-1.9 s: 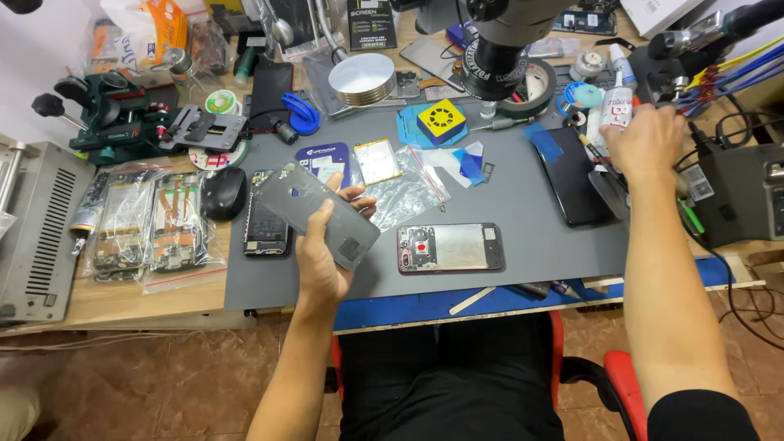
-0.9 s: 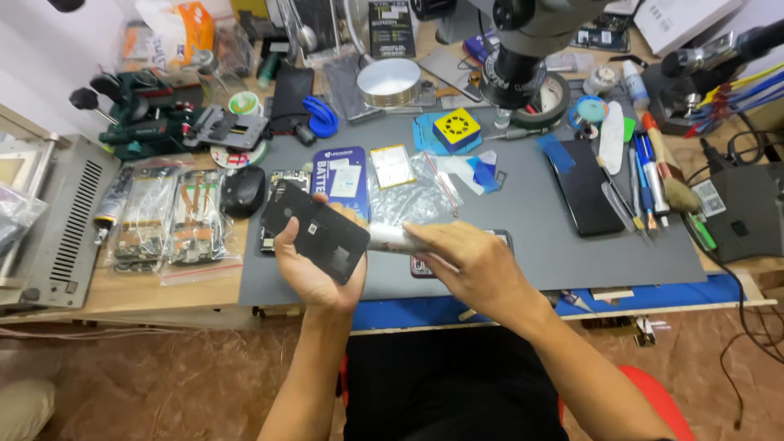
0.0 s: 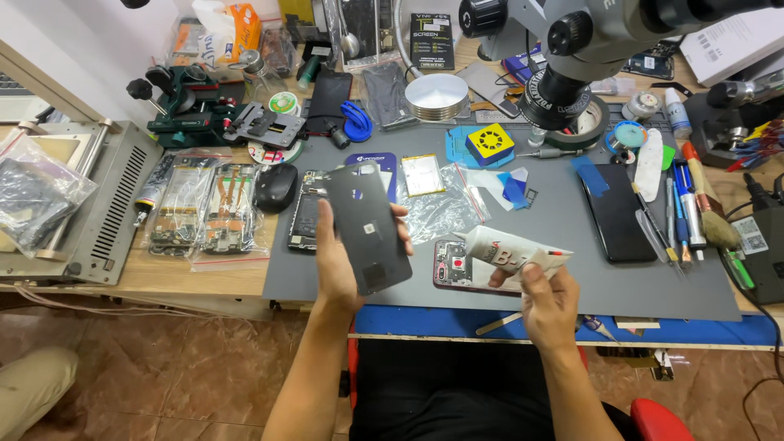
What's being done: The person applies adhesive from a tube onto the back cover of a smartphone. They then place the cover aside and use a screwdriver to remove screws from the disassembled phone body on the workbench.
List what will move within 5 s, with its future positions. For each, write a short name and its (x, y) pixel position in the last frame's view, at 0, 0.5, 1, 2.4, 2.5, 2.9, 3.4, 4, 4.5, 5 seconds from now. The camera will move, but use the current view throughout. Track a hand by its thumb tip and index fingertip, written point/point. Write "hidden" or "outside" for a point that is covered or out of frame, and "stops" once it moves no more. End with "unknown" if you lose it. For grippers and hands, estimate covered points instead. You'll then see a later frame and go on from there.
black phone back cover: (366, 227) (411, 255) (426, 261) (424, 261) (423, 262) (420, 270) (423, 272) stops
white B-7000 adhesive tube: (512, 251) (488, 264) (459, 290) (463, 279) (465, 278) (471, 270) (477, 264) (486, 254) (494, 245) (500, 237)
left hand: (321, 202)/(403, 210) (386, 209)/(457, 231) (416, 220)/(473, 246) (420, 221)/(470, 268) (419, 221)/(472, 267) (419, 220)/(470, 268) (417, 219)/(467, 269) (417, 218)/(473, 271) (420, 221)/(479, 265) (415, 226)/(477, 264)
right hand: (530, 265)/(516, 246) (517, 272)/(493, 275) (480, 294)/(471, 274) (482, 284)/(473, 264) (485, 280)/(476, 264) (489, 276)/(485, 272) (493, 265)/(490, 279) (504, 253)/(499, 268) (510, 245)/(503, 258) (516, 237)/(507, 250)

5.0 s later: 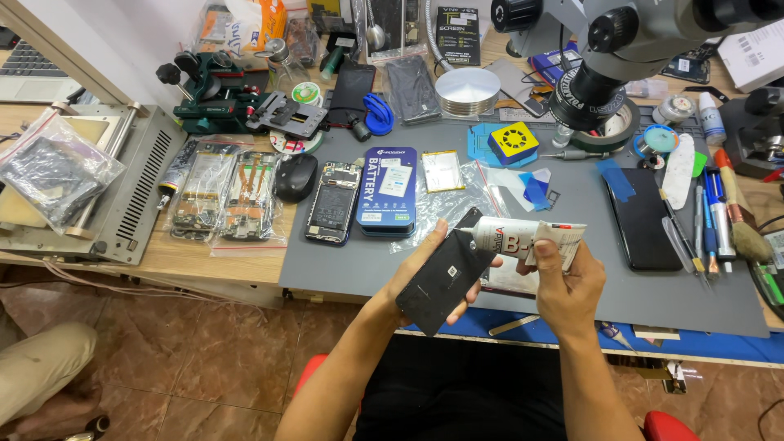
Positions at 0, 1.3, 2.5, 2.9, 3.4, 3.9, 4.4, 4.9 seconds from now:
black phone back cover: (447, 272) (447, 272) (440, 266) (436, 264) (430, 259) (425, 257) stops
white B-7000 adhesive tube: (524, 239) (541, 223) (543, 227) (543, 227) (543, 229) (542, 230) (541, 233) (537, 238)
left hand: (436, 223)/(498, 265) (442, 224)/(498, 264) (435, 212)/(494, 251) (428, 209)/(490, 246) (420, 212)/(480, 244) (414, 210)/(476, 242) stops
right hand: (541, 240)/(530, 252) (560, 221)/(546, 238) (563, 225)/(548, 245) (561, 226)/(548, 247) (562, 229)/(548, 248) (560, 230)/(547, 249) (560, 233)/(548, 251) (554, 240)/(543, 258)

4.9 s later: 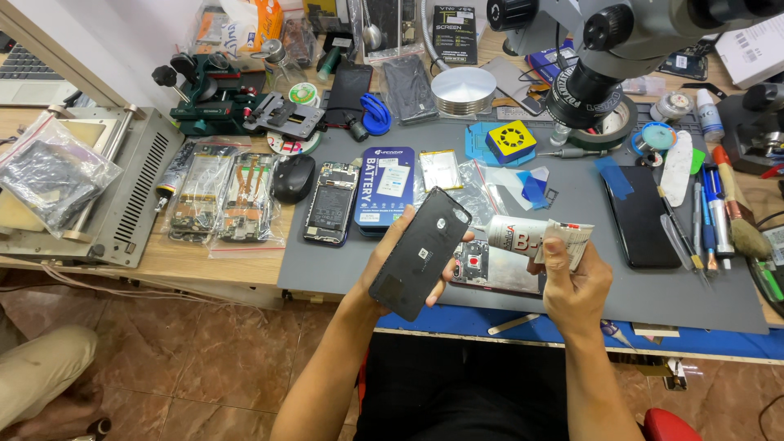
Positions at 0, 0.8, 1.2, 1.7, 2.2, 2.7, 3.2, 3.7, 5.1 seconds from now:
black phone back cover: (420, 254) (418, 251) (417, 250) (413, 248) (411, 246) (409, 242) (405, 240) (402, 238) (422, 244)
white B-7000 adhesive tube: (535, 236) (521, 248) (516, 255) (507, 264) (500, 274) (492, 282) (486, 290) (481, 298) (471, 300)
left hand: (408, 209)/(471, 237) (403, 207)/(466, 234) (401, 199)/(466, 224) (399, 201)/(460, 224) (397, 200)/(454, 216) (392, 199)/(446, 210) (387, 196)/(447, 213) (381, 196)/(439, 206) (407, 204)/(464, 225)
right hand: (552, 238)/(542, 257) (539, 249)/(528, 264) (532, 255)/(524, 270) (523, 263)/(517, 279) (518, 277)/(513, 275) (508, 287)/(505, 277) (503, 295)/(497, 285) (499, 303)/(494, 297) (488, 307)/(485, 304)

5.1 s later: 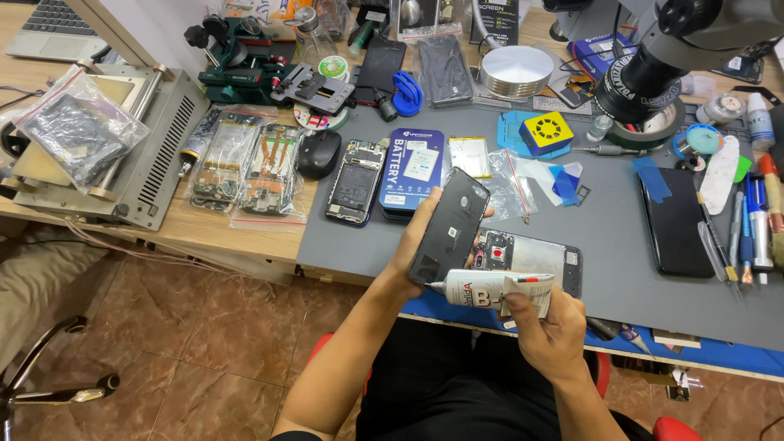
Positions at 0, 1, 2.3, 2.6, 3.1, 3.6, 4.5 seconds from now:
black phone back cover: (450, 229) (463, 235) (469, 251) (421, 218) (432, 221) (467, 245) (466, 242)
white B-7000 adhesive tube: (495, 290) (495, 285) (574, 237) (631, 231) (616, 235) (570, 235) (581, 237)
left hand: (438, 187)/(495, 213) (452, 196)/(504, 220) (454, 211)/(513, 224) (392, 172)/(468, 174) (404, 182)/(467, 184) (445, 202)/(503, 240) (443, 200)/(496, 229)
right hand: (513, 299)/(509, 296) (513, 293)/(508, 287) (605, 243)/(575, 240) (672, 247)/(625, 234) (658, 249)/(609, 241) (599, 242)/(572, 236) (608, 247)/(582, 240)

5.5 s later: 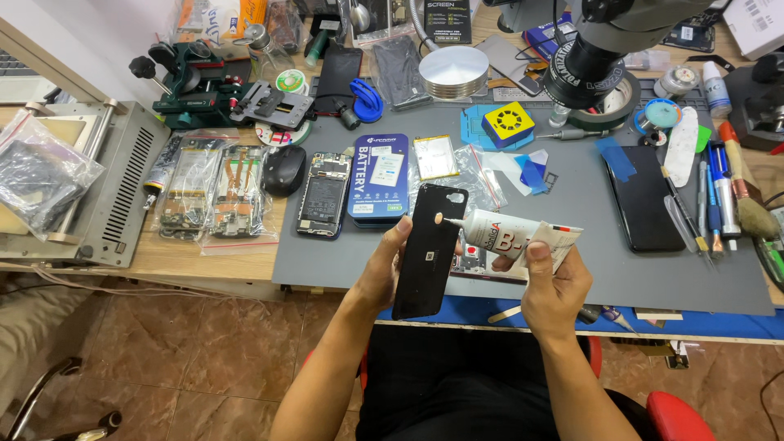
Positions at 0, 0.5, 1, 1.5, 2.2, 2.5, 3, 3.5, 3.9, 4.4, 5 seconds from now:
black phone back cover: (430, 251) (430, 249) (431, 252) (432, 252) (356, 222) (351, 234) (350, 243) (350, 243) (352, 242) (360, 245) (369, 240)
white B-7000 adhesive tube: (517, 238) (512, 241) (512, 236) (518, 231) (513, 255) (471, 285) (462, 291) (462, 291) (462, 290) (466, 289) (498, 282)
left hand: (405, 217)/(456, 227) (407, 221)/(453, 222) (412, 224)/(455, 224) (413, 223)/(456, 228) (321, 195)/(384, 174) (315, 201)/(379, 189) (317, 208)/(386, 197) (315, 207)/(388, 197) (316, 206)/(388, 196) (316, 208)/(397, 199) (334, 199)/(402, 197)
right hand: (535, 241)/(517, 240) (520, 241)/(508, 240) (522, 238)/(508, 236) (526, 234)/(515, 231) (574, 256)/(518, 237) (489, 288)/(470, 267) (484, 294)/(463, 275) (484, 295)/(463, 276) (484, 294)/(464, 275) (488, 292)/(468, 275) (516, 278)/(489, 263)

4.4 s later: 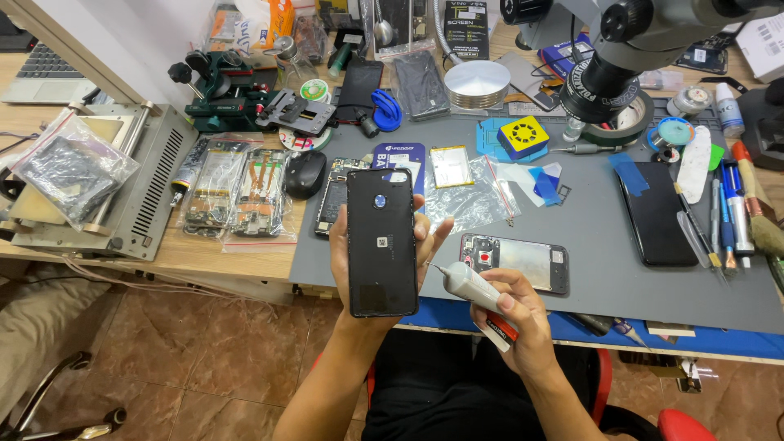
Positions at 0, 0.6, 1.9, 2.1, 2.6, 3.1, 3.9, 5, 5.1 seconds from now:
black phone back cover: (382, 243) (392, 238) (428, 227) (445, 228) (469, 240) (526, 148) (533, 133) stops
white B-7000 adhesive tube: (479, 293) (511, 287) (644, 247) (637, 247) (637, 247) (637, 247) (631, 251) (752, 196) (742, 192)
left hand: (341, 207)/(418, 201) (358, 199)/(423, 200) (390, 199)/(445, 201) (411, 209)/(449, 197) (436, 250)/(442, 187) (457, 233)/(431, 190) (459, 228)/(462, 228) (449, 228)/(443, 195) (451, 228)/(452, 204)
right hand: (501, 296)/(482, 279) (529, 284)/(502, 268) (685, 256)/(684, 250) (664, 255)/(708, 241) (492, 309)/(541, 213) (529, 189)/(597, 132) (611, 276)/(645, 238) (747, 205)/outside (716, 203)/(753, 185)

